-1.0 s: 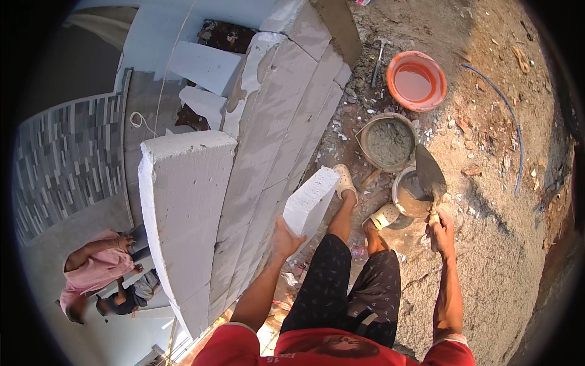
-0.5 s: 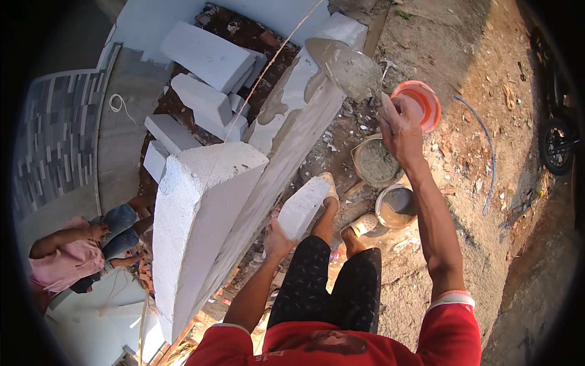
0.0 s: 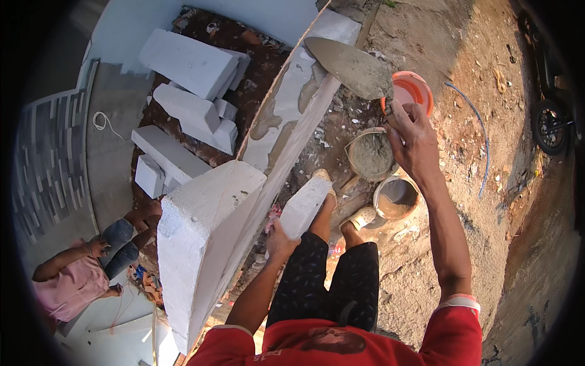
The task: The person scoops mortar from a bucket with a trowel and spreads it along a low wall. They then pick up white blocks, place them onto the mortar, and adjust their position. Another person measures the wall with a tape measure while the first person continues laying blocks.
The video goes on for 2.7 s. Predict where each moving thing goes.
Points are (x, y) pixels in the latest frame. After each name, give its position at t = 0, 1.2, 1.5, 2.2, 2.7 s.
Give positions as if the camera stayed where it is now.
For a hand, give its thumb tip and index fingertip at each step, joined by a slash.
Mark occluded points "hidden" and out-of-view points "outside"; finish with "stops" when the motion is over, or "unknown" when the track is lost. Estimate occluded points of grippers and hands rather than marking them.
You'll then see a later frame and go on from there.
steel masonry trowel: (357, 72) (400, 209) (429, 175) (371, 70) (394, 127)
right hand: (394, 132)/(394, 107) (401, 232)/(398, 234) (429, 219)/(433, 202) (420, 119)/(415, 94) (399, 169)/(404, 154)

